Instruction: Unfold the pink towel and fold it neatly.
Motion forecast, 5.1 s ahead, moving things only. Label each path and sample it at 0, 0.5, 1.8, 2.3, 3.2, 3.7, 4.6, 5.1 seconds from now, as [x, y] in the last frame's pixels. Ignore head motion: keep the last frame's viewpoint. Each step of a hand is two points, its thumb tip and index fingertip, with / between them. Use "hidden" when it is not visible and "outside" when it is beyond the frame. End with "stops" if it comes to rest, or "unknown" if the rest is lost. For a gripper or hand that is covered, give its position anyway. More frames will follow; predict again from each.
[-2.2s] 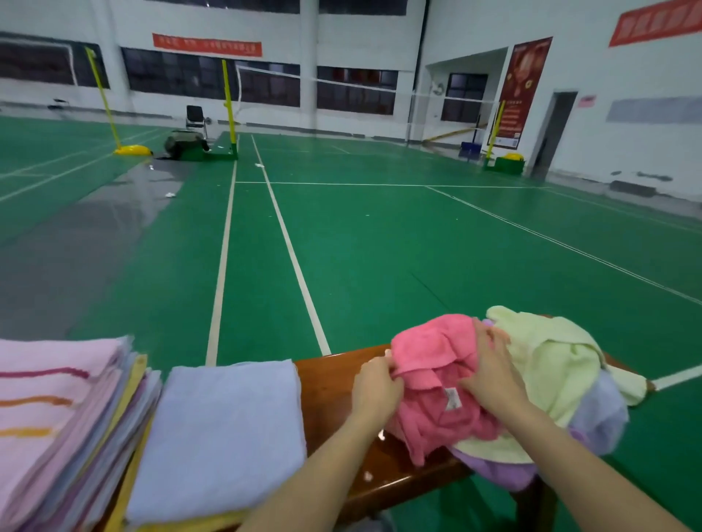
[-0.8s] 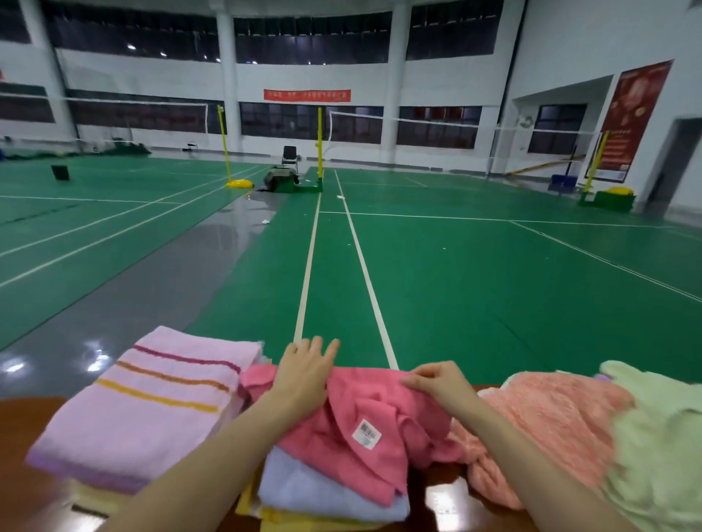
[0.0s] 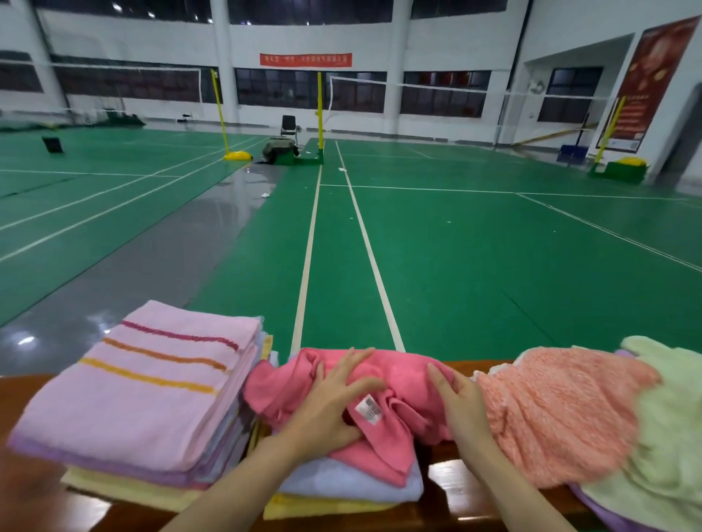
pink towel: [367, 408] [340, 413] [378, 393] [413, 375] [450, 407] [447, 411] [438, 337] [428, 409]
left hand: [378, 424]/[392, 389] [394, 401]/[398, 393] [370, 377]/[362, 367] [294, 364]/[293, 374] [336, 464]/[320, 451] [337, 462]/[334, 454] [298, 267]/[302, 264] [282, 405]/[284, 412]
right hand: [426, 366]/[419, 361] [405, 387]/[395, 393] [445, 306]/[440, 308] [535, 239]/[531, 238] [551, 273]/[536, 278] [557, 282]/[545, 287] [588, 244]/[576, 243] [560, 246]/[546, 252]

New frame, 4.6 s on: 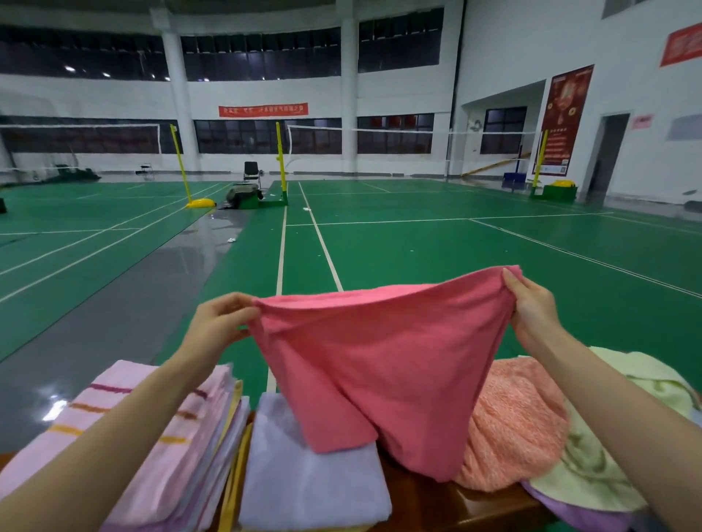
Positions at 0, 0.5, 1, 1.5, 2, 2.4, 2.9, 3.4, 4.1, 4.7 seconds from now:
pink towel: [389, 362] [385, 428] [364, 430] [351, 421] [330, 368] [340, 309] [341, 261] [344, 288] [361, 323] [374, 306]
left hand: [261, 313]/[263, 310] [254, 445]/[257, 451] [403, 335]/[394, 295] [348, 266]/[346, 274] [261, 237]/[257, 246] [236, 221]/[232, 214] [223, 182]/[224, 183] [225, 187]/[232, 189] [341, 152]/[343, 165] [355, 229]/[376, 183]
right hand: [499, 269]/[493, 269] [472, 275]/[464, 280] [372, 306]/[382, 298] [381, 377]/[392, 364] [433, 364]/[425, 366] [448, 223]/[443, 222] [465, 186]/[463, 189] [452, 182]/[456, 185] [358, 151]/[366, 182] [383, 178]/[375, 197]

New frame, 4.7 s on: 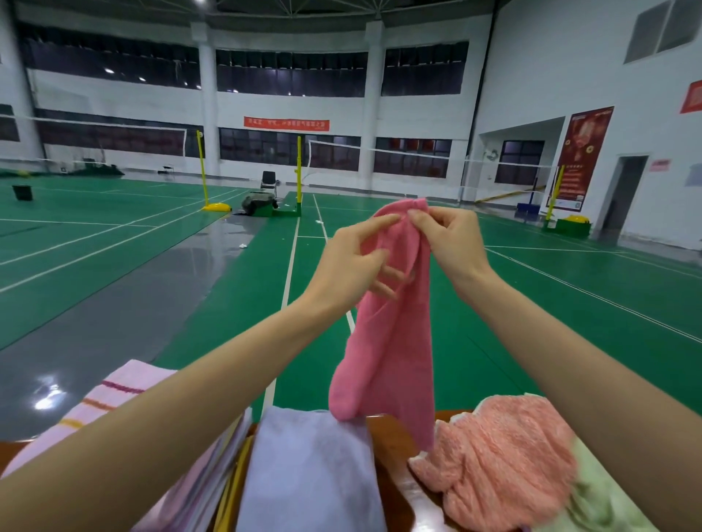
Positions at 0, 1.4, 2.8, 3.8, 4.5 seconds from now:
pink towel: [392, 335] [317, 366] [319, 474] [331, 506] [331, 506]
left hand: [378, 256]/[402, 213] [289, 267]/[300, 259] [275, 405]/[272, 408] [334, 436]/[329, 404] [353, 422]/[354, 398]
right hand: [409, 209]/[399, 226] [406, 260]/[396, 261] [363, 411]/[362, 427] [342, 433]/[339, 411] [399, 426]/[401, 406]

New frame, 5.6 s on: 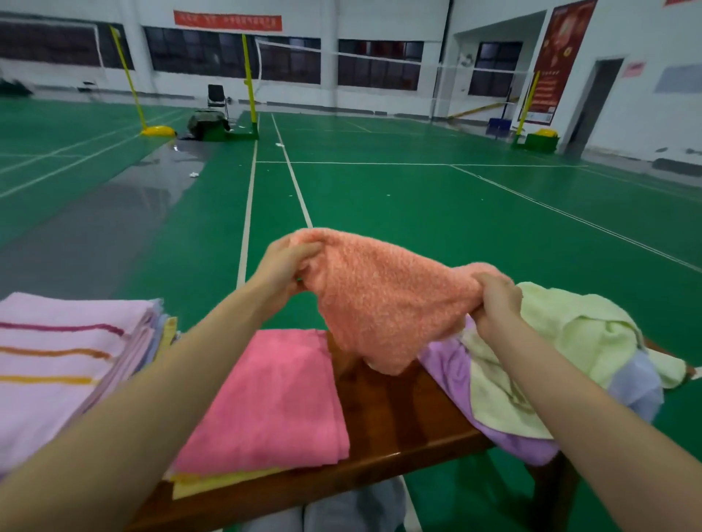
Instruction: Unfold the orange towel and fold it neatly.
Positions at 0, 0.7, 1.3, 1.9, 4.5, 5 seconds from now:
orange speckled towel: [389, 296] [281, 332] [277, 390] [279, 386] [267, 391] [276, 395]
left hand: [322, 249]/[326, 241] [178, 296]/[208, 258] [244, 336]/[246, 333] [241, 342]/[255, 308] [88, 327]/[90, 326] [162, 330]/[158, 334]
right hand: [471, 278]/[476, 274] [406, 343]/[405, 336] [276, 327]/[273, 298] [252, 320]/[268, 318] [449, 371]/[443, 350] [394, 353]/[404, 358]

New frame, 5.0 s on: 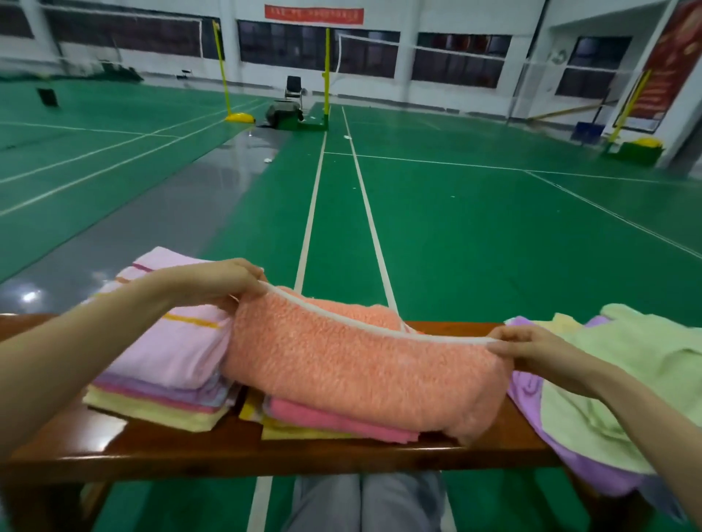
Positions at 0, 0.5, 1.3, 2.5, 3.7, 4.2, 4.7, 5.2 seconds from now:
orange speckled towel: [367, 367] [377, 338] [360, 347] [366, 343] [459, 357] [426, 387] [430, 386] [430, 372]
left hand: [267, 295]/[265, 297] [280, 266]/[279, 266] [412, 326]/[426, 311] [460, 463]/[450, 432] [562, 330]/[587, 316] [401, 357]/[398, 367] [428, 345]/[402, 317] [405, 342]/[424, 316]
right hand: [479, 350]/[483, 358] [460, 310]/[460, 316] [462, 349]/[461, 360] [446, 337]/[448, 346] unknown

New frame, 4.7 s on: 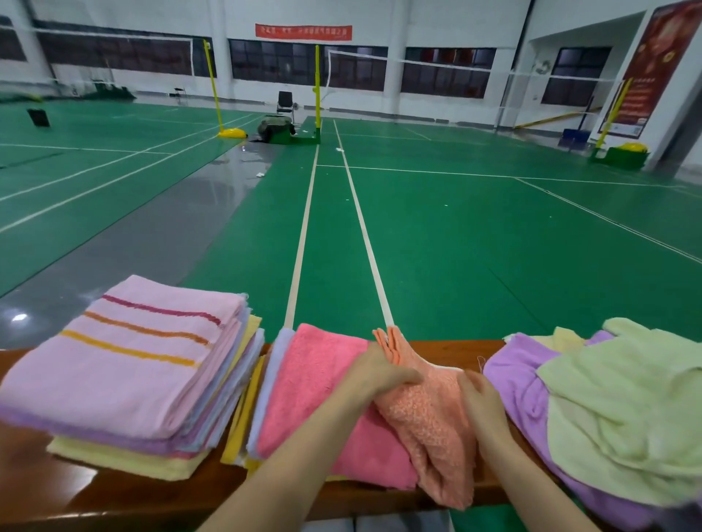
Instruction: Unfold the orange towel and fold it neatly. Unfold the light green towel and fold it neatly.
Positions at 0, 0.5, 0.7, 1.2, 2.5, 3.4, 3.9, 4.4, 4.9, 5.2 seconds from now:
orange speckled towel: [428, 417] [430, 406] [403, 352] [318, 386] [329, 412] stops
light green towel: [627, 411] [627, 411] [627, 411] [627, 411] [627, 411] [657, 404] [659, 402] [536, 427] stops
left hand: [423, 373]/[396, 341] [399, 372]/[418, 342] [371, 334]/[383, 303] [278, 347]/[282, 330] [357, 365]/[350, 329] [345, 367]/[348, 322] [346, 368]/[348, 323] [273, 322]/[300, 305] [292, 323]/[308, 323] [336, 362]/[317, 300]
right hand: [459, 375]/[456, 370] [449, 375]/[447, 348] [435, 324]/[438, 295] [369, 337]/[384, 311] [360, 363]/[362, 337] [579, 437]/[607, 403] [534, 325]/[561, 336] [366, 275]/[329, 287] [323, 374]/[323, 347] [339, 361]/[337, 358]

